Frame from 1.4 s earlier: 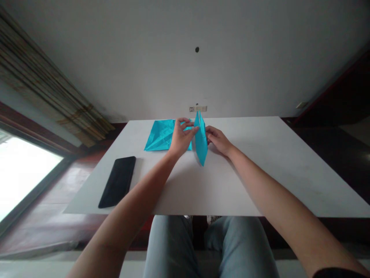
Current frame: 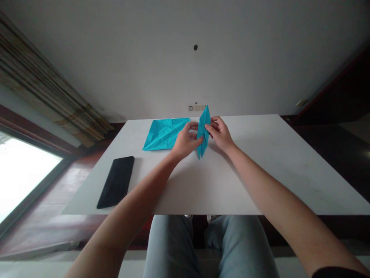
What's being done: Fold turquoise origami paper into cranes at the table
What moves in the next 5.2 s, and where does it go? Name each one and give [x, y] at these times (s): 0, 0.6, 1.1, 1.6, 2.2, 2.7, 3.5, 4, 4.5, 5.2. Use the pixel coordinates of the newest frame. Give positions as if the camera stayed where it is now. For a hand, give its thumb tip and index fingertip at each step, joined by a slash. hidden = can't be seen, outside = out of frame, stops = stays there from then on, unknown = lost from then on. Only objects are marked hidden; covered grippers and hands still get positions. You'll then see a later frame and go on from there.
turquoise origami paper sheet: [203, 132] [201, 132] [198, 130] [197, 128] [193, 121] [193, 122] [196, 124] [197, 124] stops
left hand: [204, 138]/[199, 127] [200, 129]/[193, 126] [199, 127]/[190, 122] [196, 124]/[184, 122] [195, 125]/[188, 130] [199, 126]/[193, 131] [202, 127]/[195, 126] [201, 127]/[193, 126] [199, 124]/[191, 124] [200, 126]/[193, 128]
right hand: [203, 124]/[208, 123] [197, 136]/[206, 122] [200, 136]/[205, 119] [202, 129]/[204, 126] [197, 130]/[198, 130] [194, 135]/[197, 125] [200, 129]/[205, 120] [200, 130]/[202, 126] [204, 123]/[205, 120] [205, 122]/[205, 122]

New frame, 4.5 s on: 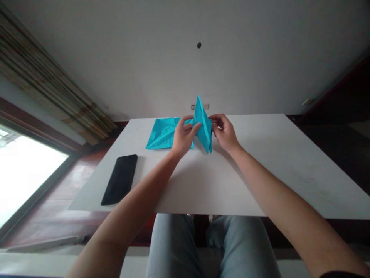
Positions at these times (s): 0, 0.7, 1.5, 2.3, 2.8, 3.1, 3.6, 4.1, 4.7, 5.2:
left hand: [203, 123]/[194, 123] [203, 125]/[197, 127] [202, 124]/[198, 130] [197, 124]/[191, 118] [198, 131]/[194, 128] [192, 128]/[193, 123] [199, 134]/[203, 129] [200, 136]/[203, 127] [194, 131]/[193, 124] [192, 124]/[196, 121]
right hand: [207, 122]/[209, 119] [208, 121]/[208, 121] [206, 126]/[210, 125] [206, 125]/[212, 127] [203, 128]/[205, 128] [201, 130]/[207, 124] [203, 131]/[213, 118] [210, 127]/[212, 122] [208, 127]/[208, 124] [213, 123]/[213, 118]

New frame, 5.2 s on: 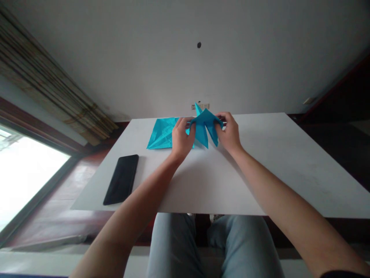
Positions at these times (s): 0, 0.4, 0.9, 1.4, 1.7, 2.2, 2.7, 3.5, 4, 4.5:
turquoise origami paper sheet: [205, 124] [210, 123] [198, 117] [195, 115] [202, 117] [210, 116] [208, 112] [211, 108] [213, 115] [208, 112]
left hand: [193, 124]/[196, 121] [197, 133]/[205, 127] [187, 119]/[186, 119] [186, 115]/[183, 121] [184, 110]/[190, 122] [208, 136]/[199, 126] [206, 125]/[201, 127] [206, 124]/[196, 124] [206, 130]/[195, 118] [199, 121]/[197, 124]
right hand: [213, 123]/[214, 118] [211, 126]/[213, 127] [215, 121]/[219, 119] [208, 122]/[214, 116] [206, 124]/[209, 125] [209, 121]/[214, 128] [203, 128]/[205, 126] [205, 123]/[209, 122] [203, 126]/[208, 128] [208, 123]/[209, 133]

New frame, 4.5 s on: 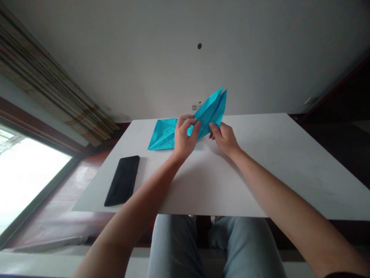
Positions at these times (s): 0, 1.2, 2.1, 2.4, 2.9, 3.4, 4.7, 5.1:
turquoise origami paper sheet: [209, 114] [205, 115] [211, 112] [208, 110] [207, 112] [215, 112] [201, 125] [176, 125]
left hand: [200, 123]/[198, 125] [203, 120]/[198, 125] [209, 129]/[203, 134] [203, 123]/[201, 129] [197, 122]/[197, 126] [197, 122]/[198, 123] [180, 113]/[173, 129] [157, 116]/[151, 126]
right hand: [209, 124]/[210, 134] [210, 122]/[211, 126] [221, 115]/[223, 118] [216, 118]/[218, 119] [206, 128]/[215, 119] [215, 119]/[219, 114] [221, 115]/[223, 124] [217, 120]/[219, 123]

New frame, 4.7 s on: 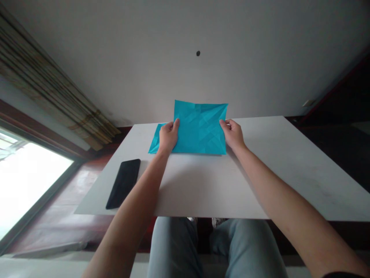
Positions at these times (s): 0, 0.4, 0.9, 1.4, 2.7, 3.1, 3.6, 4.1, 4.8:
turquoise origami paper sheet: [200, 128] [176, 129] [177, 137] [178, 136] [160, 134] [158, 131] [202, 124] [203, 129] [210, 154]
left hand: [180, 118]/[173, 133] [158, 120]/[152, 130] [190, 139]/[178, 128] [195, 135]/[183, 126] [149, 137]/[139, 131] [148, 124]/[144, 126] [189, 112]/[185, 115] [185, 124]/[179, 129] [208, 148]/[204, 146]
right hand: [219, 118]/[222, 127] [215, 123]/[217, 127] [215, 125]/[215, 129] [214, 125]/[212, 132] [214, 125]/[212, 132] [213, 126]/[212, 132] [218, 125]/[212, 126] [220, 126]/[219, 128] [225, 131]/[223, 137]

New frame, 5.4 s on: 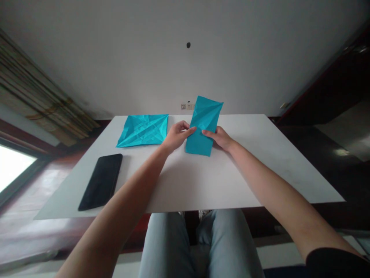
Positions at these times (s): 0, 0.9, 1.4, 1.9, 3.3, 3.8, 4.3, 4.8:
turquoise origami paper sheet: [203, 126] [199, 128] [199, 124] [198, 129] [202, 132] [199, 133] [178, 101] [205, 140]
left hand: [198, 127]/[188, 130] [191, 128]/[188, 127] [192, 123]/[191, 121] [196, 121]/[188, 124] [189, 127]/[192, 117] [191, 123]/[186, 128] [172, 108]/[170, 112] [195, 147]/[198, 146]
right hand: [203, 129]/[199, 128] [206, 125]/[208, 118] [207, 122]/[207, 119] [202, 125]/[202, 127] [207, 127]/[206, 125] [208, 123]/[205, 125] [222, 112]/[210, 121] [227, 109]/[217, 118]

